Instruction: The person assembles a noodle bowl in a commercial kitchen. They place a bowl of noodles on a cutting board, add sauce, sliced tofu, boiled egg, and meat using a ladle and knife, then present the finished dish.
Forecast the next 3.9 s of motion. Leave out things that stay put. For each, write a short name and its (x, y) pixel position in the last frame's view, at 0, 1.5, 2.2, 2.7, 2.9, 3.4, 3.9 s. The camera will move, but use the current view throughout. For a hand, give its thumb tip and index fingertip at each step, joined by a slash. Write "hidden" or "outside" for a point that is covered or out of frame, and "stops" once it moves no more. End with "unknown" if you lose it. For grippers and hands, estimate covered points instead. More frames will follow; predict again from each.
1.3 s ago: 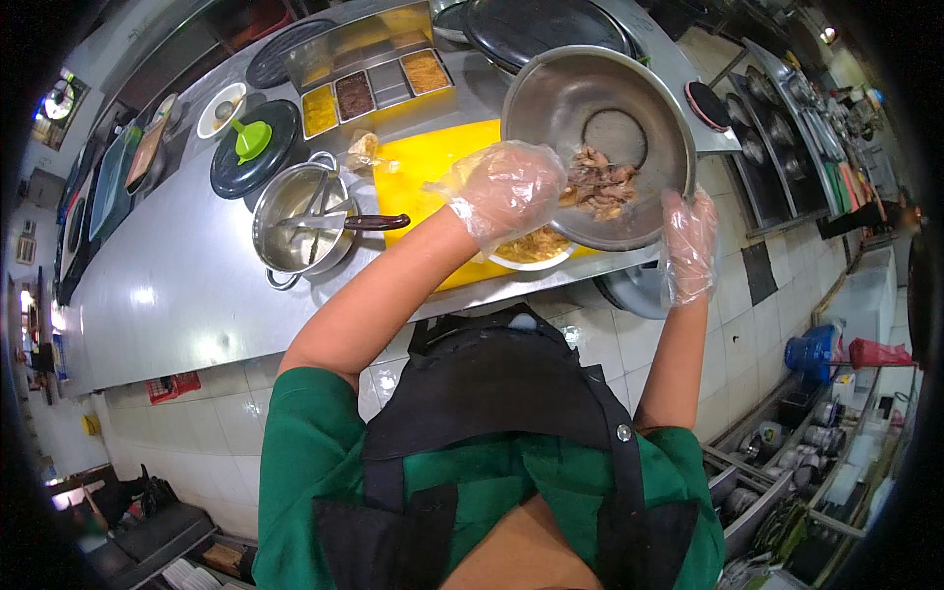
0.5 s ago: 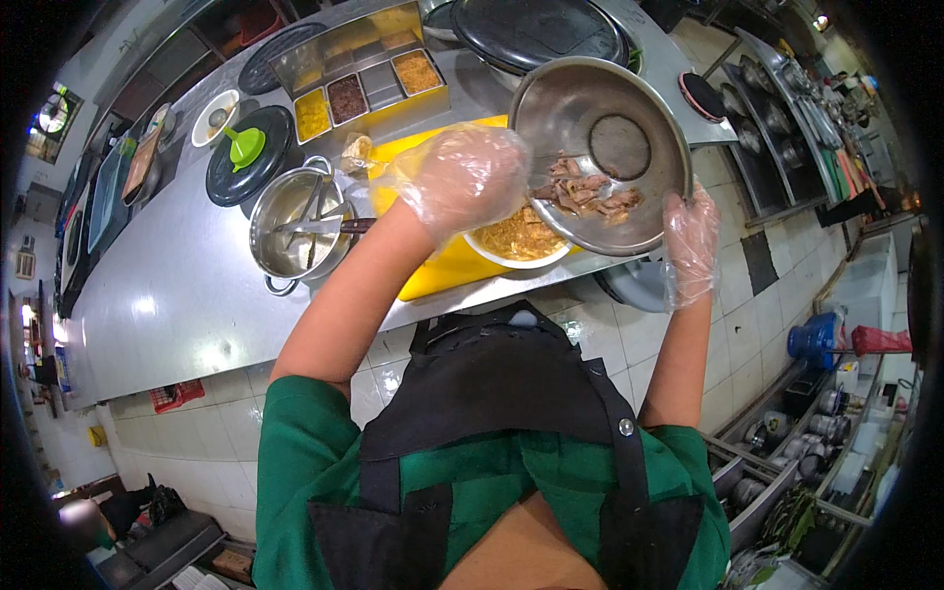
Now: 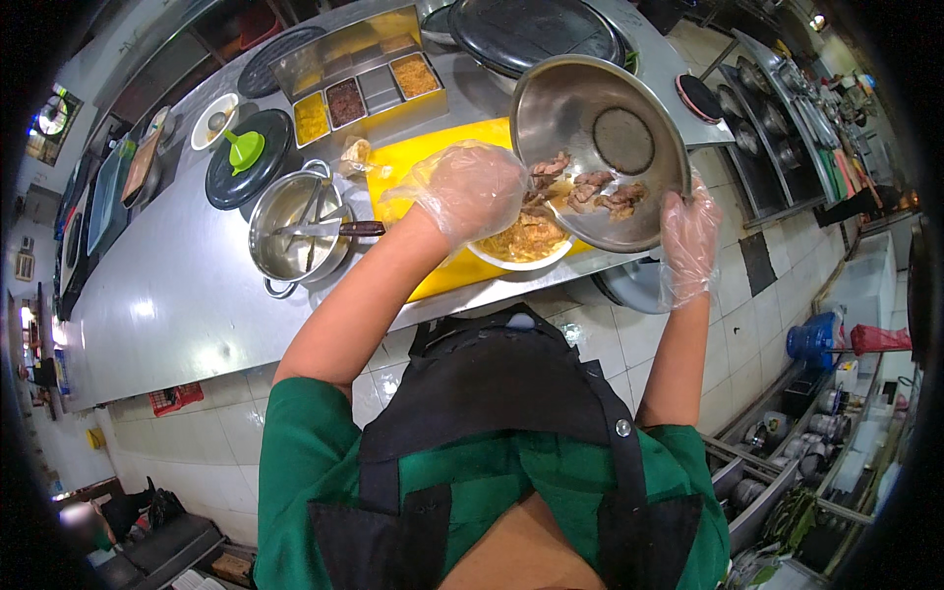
large steel mixing bowl: (600, 153) (601, 140) (633, 109) (443, 17) (259, 19) (203, 107) (202, 116)
metal tongs: (537, 189) (543, 184) (500, 158) (227, 178) (174, 212) (196, 260) (287, 239)
left hand: (501, 192)/(495, 190) (513, 200)/(507, 192) (468, 180)/(455, 168) (217, 220)/(229, 211) (171, 238)/(180, 232) (191, 284)/(196, 280) (259, 275)/(257, 255)
right hand: (674, 196)/(675, 162) (677, 183)/(683, 143) (704, 154)/(707, 133) (536, 60)/(533, 58) (327, 22)/(330, 21) (222, 100)/(224, 103) (286, 108)/(299, 107)

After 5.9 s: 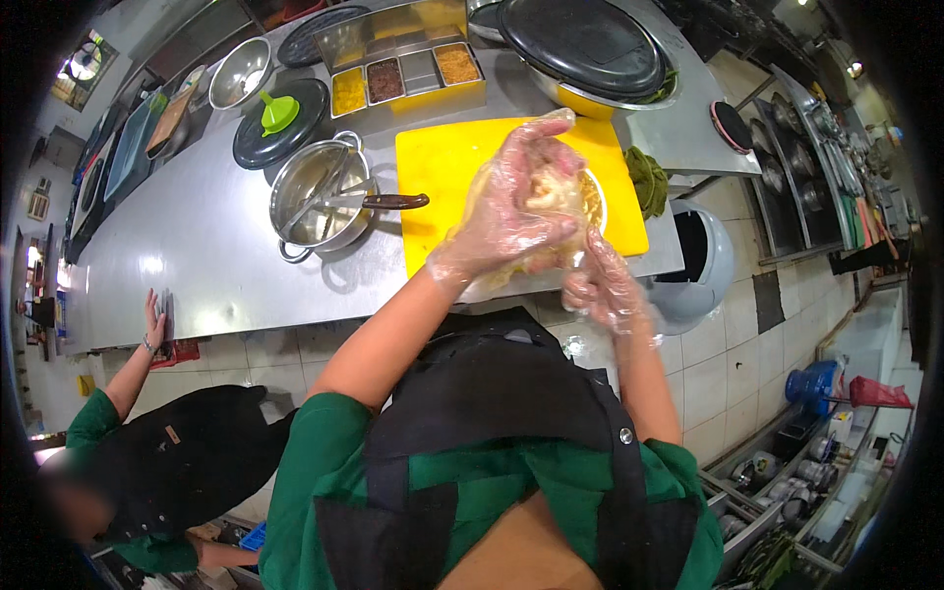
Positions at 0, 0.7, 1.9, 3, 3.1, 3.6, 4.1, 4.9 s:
small clear plastic bag: (552, 192) (572, 189) (569, 164) (682, 219) hidden hidden hidden hidden
left hand: (579, 233)/(559, 122) (492, 156)/(503, 132) (459, 148)/(479, 130) (436, 243)/(423, 192) (434, 273)/(414, 223) (444, 295)/(422, 263) (525, 283)/(478, 244) (553, 253)/(487, 209)
right hand: (604, 220)/(578, 228) (601, 188)/(607, 181) (592, 151)/(601, 141) (688, 214)/(688, 216) (675, 218)/(673, 221) (667, 253)/(668, 239) (645, 158)/(629, 156) unknown

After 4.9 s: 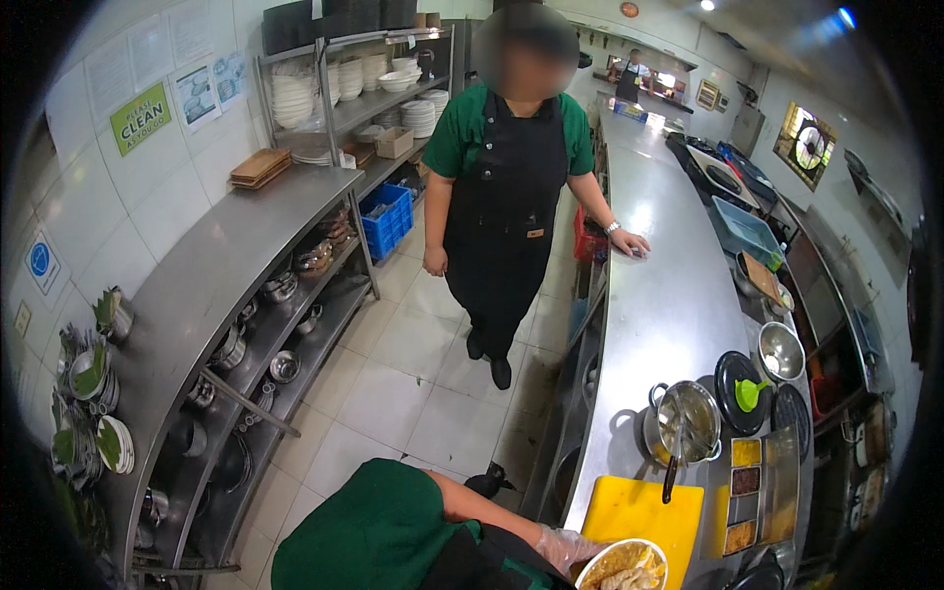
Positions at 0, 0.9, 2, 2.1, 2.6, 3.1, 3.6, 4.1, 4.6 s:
left hand: (569, 584)/(628, 545) (570, 586)/(622, 544) (564, 582)/(613, 547) (563, 581)/(612, 548) (563, 583)/(614, 552) outside/(635, 552) outside/(616, 549) (555, 496)/(562, 459) (495, 427)/(491, 406)

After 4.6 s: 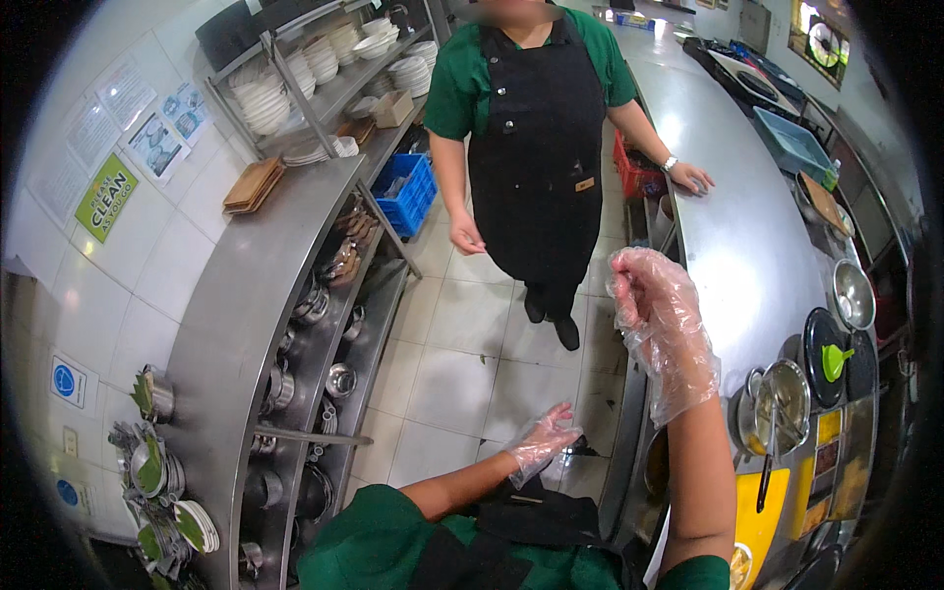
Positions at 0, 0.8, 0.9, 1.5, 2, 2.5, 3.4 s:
white bowl of noodles: (735, 568) (735, 568) (735, 568) (735, 568) (735, 568) (709, 583) (710, 582)
left hand: (579, 434)/(569, 404) (646, 495)/(655, 467) (655, 513)/(667, 488) (659, 575)/(680, 538) (647, 585)/(683, 537) outside/(712, 554) outside/(713, 544)
right hand: (632, 254)/(619, 266) (802, 547)/(789, 546) outside/(783, 580) outside outside (744, 589)/(735, 571) (754, 585)/(748, 561)

